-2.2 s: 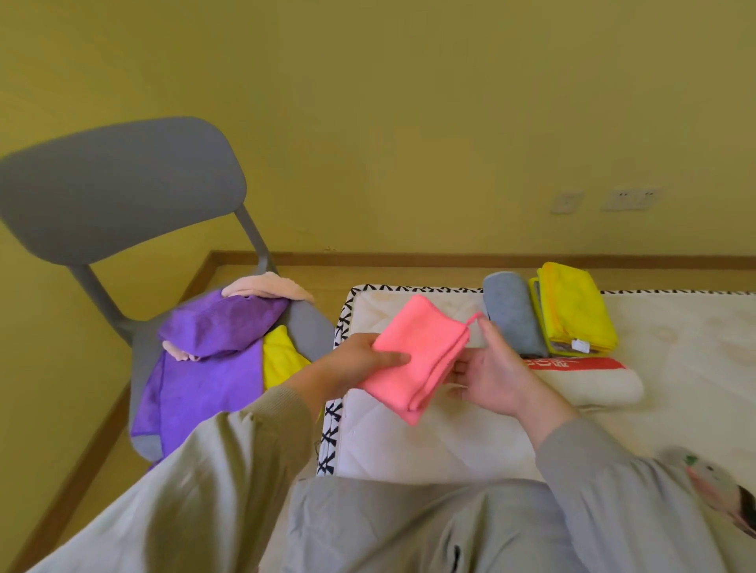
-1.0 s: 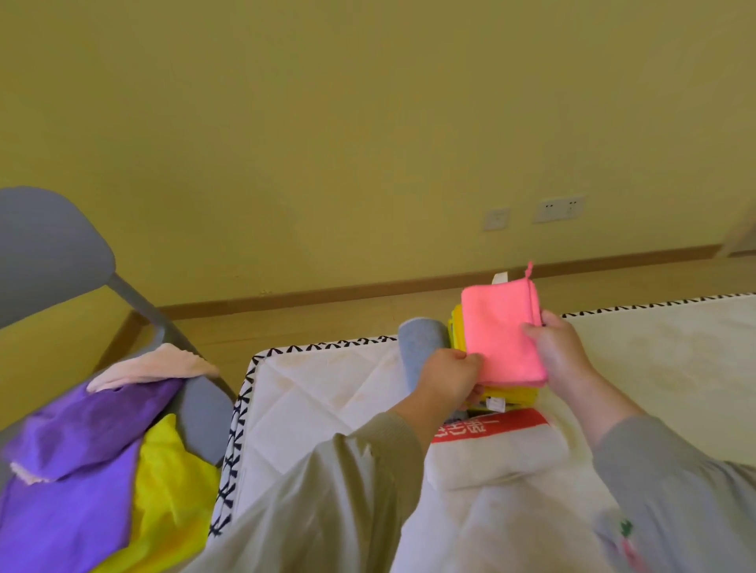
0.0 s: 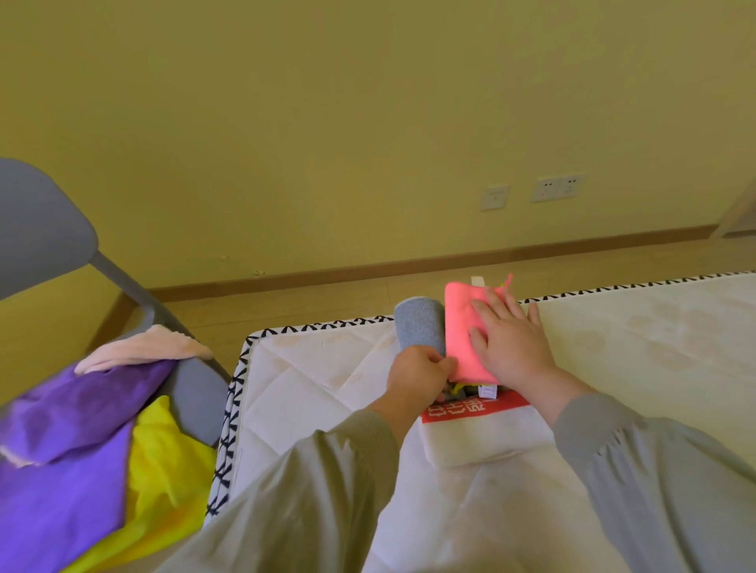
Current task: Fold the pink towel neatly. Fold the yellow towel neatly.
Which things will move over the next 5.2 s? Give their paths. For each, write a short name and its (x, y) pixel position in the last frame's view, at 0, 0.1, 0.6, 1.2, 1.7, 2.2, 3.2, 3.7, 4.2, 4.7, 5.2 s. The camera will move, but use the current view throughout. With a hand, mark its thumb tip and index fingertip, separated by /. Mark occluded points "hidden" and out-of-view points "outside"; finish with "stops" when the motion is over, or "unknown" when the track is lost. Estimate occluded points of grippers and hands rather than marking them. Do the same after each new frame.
yellow towel: (163, 479) (163, 479) (163, 479) (163, 479) (150, 481) (134, 441) outside outside hidden hidden outside
left hand: (450, 360)/(447, 376) (445, 361)/(443, 376) (320, 400)/(333, 385) (130, 491)/(114, 444) (108, 483)/(120, 434) (100, 471)/(105, 422) outside unknown
right hand: (472, 324)/(475, 298) (471, 324)/(475, 300) (351, 375)/(359, 367) (173, 491)/(184, 449) (152, 468)/(166, 437) (148, 392)/(147, 390) outside unknown

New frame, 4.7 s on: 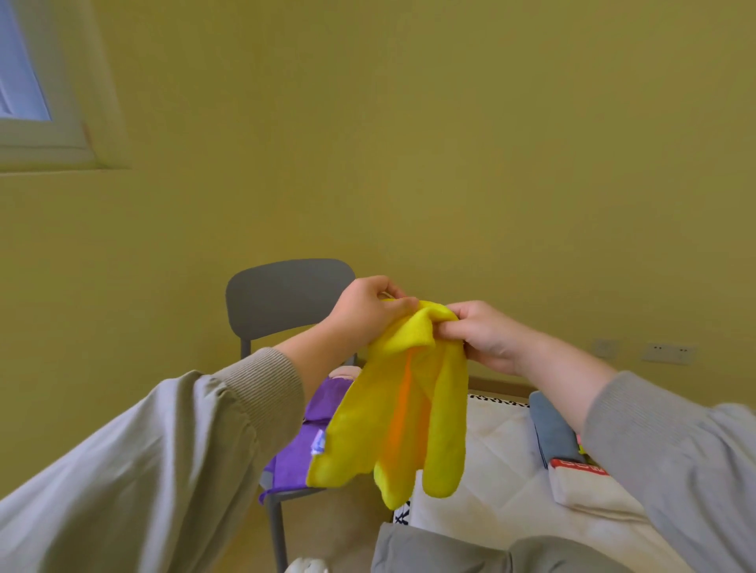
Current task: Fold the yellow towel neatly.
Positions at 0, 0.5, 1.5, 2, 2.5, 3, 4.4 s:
yellow towel: (402, 399) (428, 387) (424, 389) (435, 395) (445, 440) (445, 442) (453, 442)
left hand: (416, 297)/(406, 302) (407, 314)/(408, 302) (340, 288)/(339, 291) (349, 296)/(346, 306) (379, 320)/(373, 329) (392, 350)/(392, 351) (402, 464)/(406, 445)
right hand: (425, 335)/(418, 331) (433, 330)/(431, 328) (492, 328)/(497, 326) (501, 310)/(494, 321) (519, 335)/(522, 345) (506, 360)/(497, 361) (522, 482)/(533, 479)

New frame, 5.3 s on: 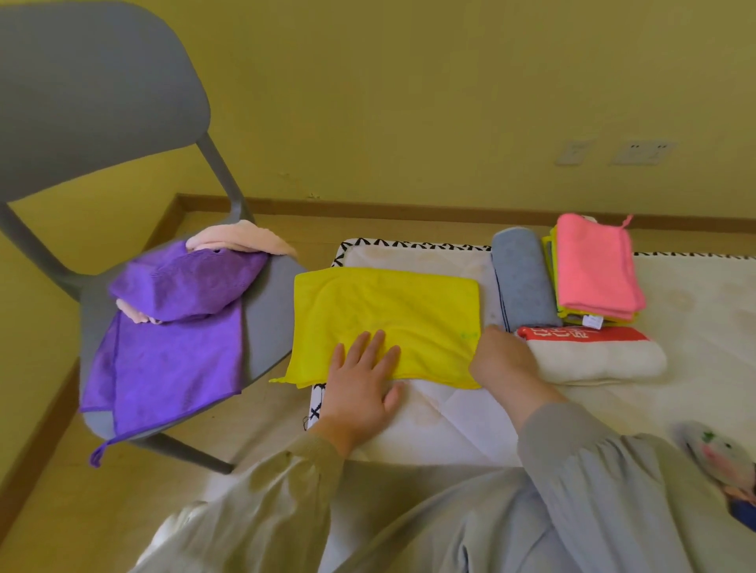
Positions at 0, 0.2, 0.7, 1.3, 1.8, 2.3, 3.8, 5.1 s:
yellow towel: (387, 326) (391, 323) (387, 323) (391, 325) (395, 327) (391, 326) (384, 314) (355, 306)
left hand: (401, 380)/(397, 352) (377, 333)/(377, 318) (377, 339)/(370, 299) (378, 339)/(368, 301) (378, 304)/(378, 293) (354, 291)/(334, 263) (388, 262)/(381, 211) outside/(132, 57)
right hand: (490, 354)/(491, 337) (439, 314)/(446, 276) (397, 294)/(403, 261) (408, 309)/(418, 278) (413, 314)/(423, 287) (410, 315)/(421, 287) (424, 268)/(408, 254) (516, 106)/(532, 115)

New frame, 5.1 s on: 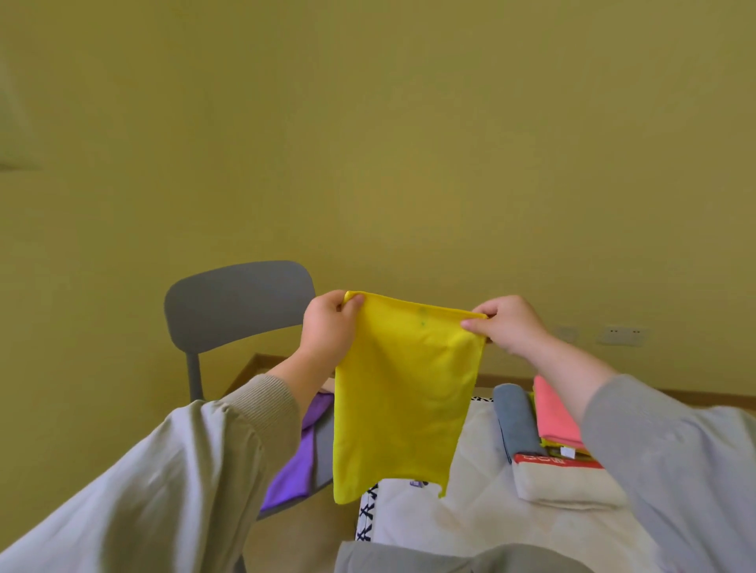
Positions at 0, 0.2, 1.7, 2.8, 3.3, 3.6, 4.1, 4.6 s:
yellow towel: (404, 393) (408, 397) (412, 453) (414, 476) (422, 476) (423, 475) (424, 478) (419, 475)
left hand: (357, 293)/(352, 315) (347, 295)/(342, 318) (371, 392)/(377, 400) (375, 490)/(361, 473) (381, 481)/(374, 456) (402, 463)/(405, 435) (412, 469)/(406, 439) (409, 468)/(400, 438)
right hand: (460, 325)/(464, 328) (460, 316)/(463, 317) (457, 403)/(455, 404) (460, 506)/(465, 503) (476, 482)/(480, 483) (439, 445)/(436, 425) (439, 457)/(445, 436) (427, 460)/(427, 437)

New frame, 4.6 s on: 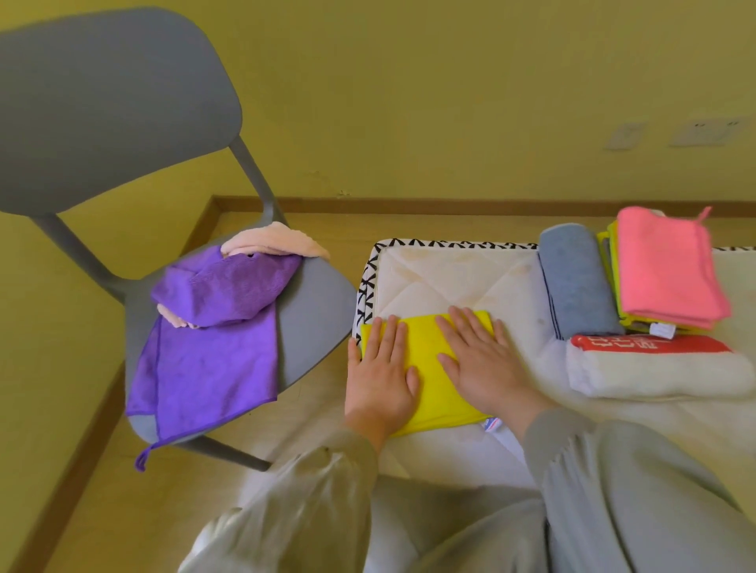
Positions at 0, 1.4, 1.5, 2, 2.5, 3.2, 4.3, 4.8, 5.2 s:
yellow towel: (429, 369) (434, 368) (435, 369) (430, 373) (438, 373) (436, 367) (440, 367) (435, 372) (435, 345)
left hand: (414, 364)/(400, 319) (389, 437)/(388, 437) (386, 431)/(386, 434) (412, 355)/(412, 318) (418, 363)/(405, 321) (422, 346)/(410, 286) (396, 321)/(394, 326) (394, 332)/(388, 332) (389, 315)/(392, 319)
right hand: (442, 353)/(439, 313) (475, 408)/(455, 417) (482, 411)/(461, 421) (430, 350)/(422, 316) (455, 335)/(491, 312) (445, 337)/(457, 330) (484, 316)/(476, 316) (475, 328)/(481, 320) (479, 313)/(473, 308)

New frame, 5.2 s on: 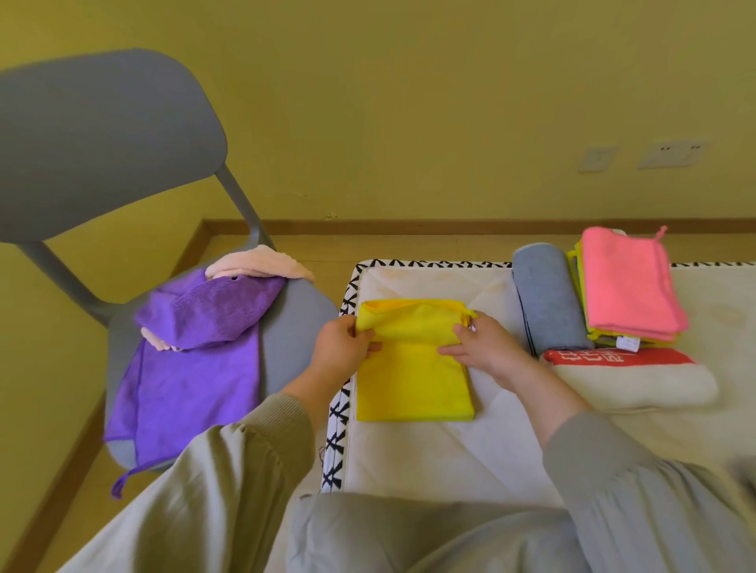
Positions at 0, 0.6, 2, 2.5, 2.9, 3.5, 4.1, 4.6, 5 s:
yellow towel: (413, 360) (414, 378) (407, 387) (413, 387) (413, 389) (422, 391) (415, 335) (384, 347) (413, 354)
left hand: (368, 332)/(371, 336) (376, 348)/(380, 339) (347, 415)/(360, 419) (382, 374)/(384, 384) (399, 395)/(395, 348) (398, 401)/(389, 351) (382, 339)/(383, 346) (376, 330)/(371, 322) (393, 330)/(389, 321)
right hand: (454, 328)/(450, 324) (446, 357)/(443, 349) (459, 389)/(440, 393) (434, 358)/(444, 366) (418, 392)/(425, 346) (437, 366)/(463, 370) (441, 328)/(450, 331) (401, 344)/(409, 314) (426, 335)/(415, 337)

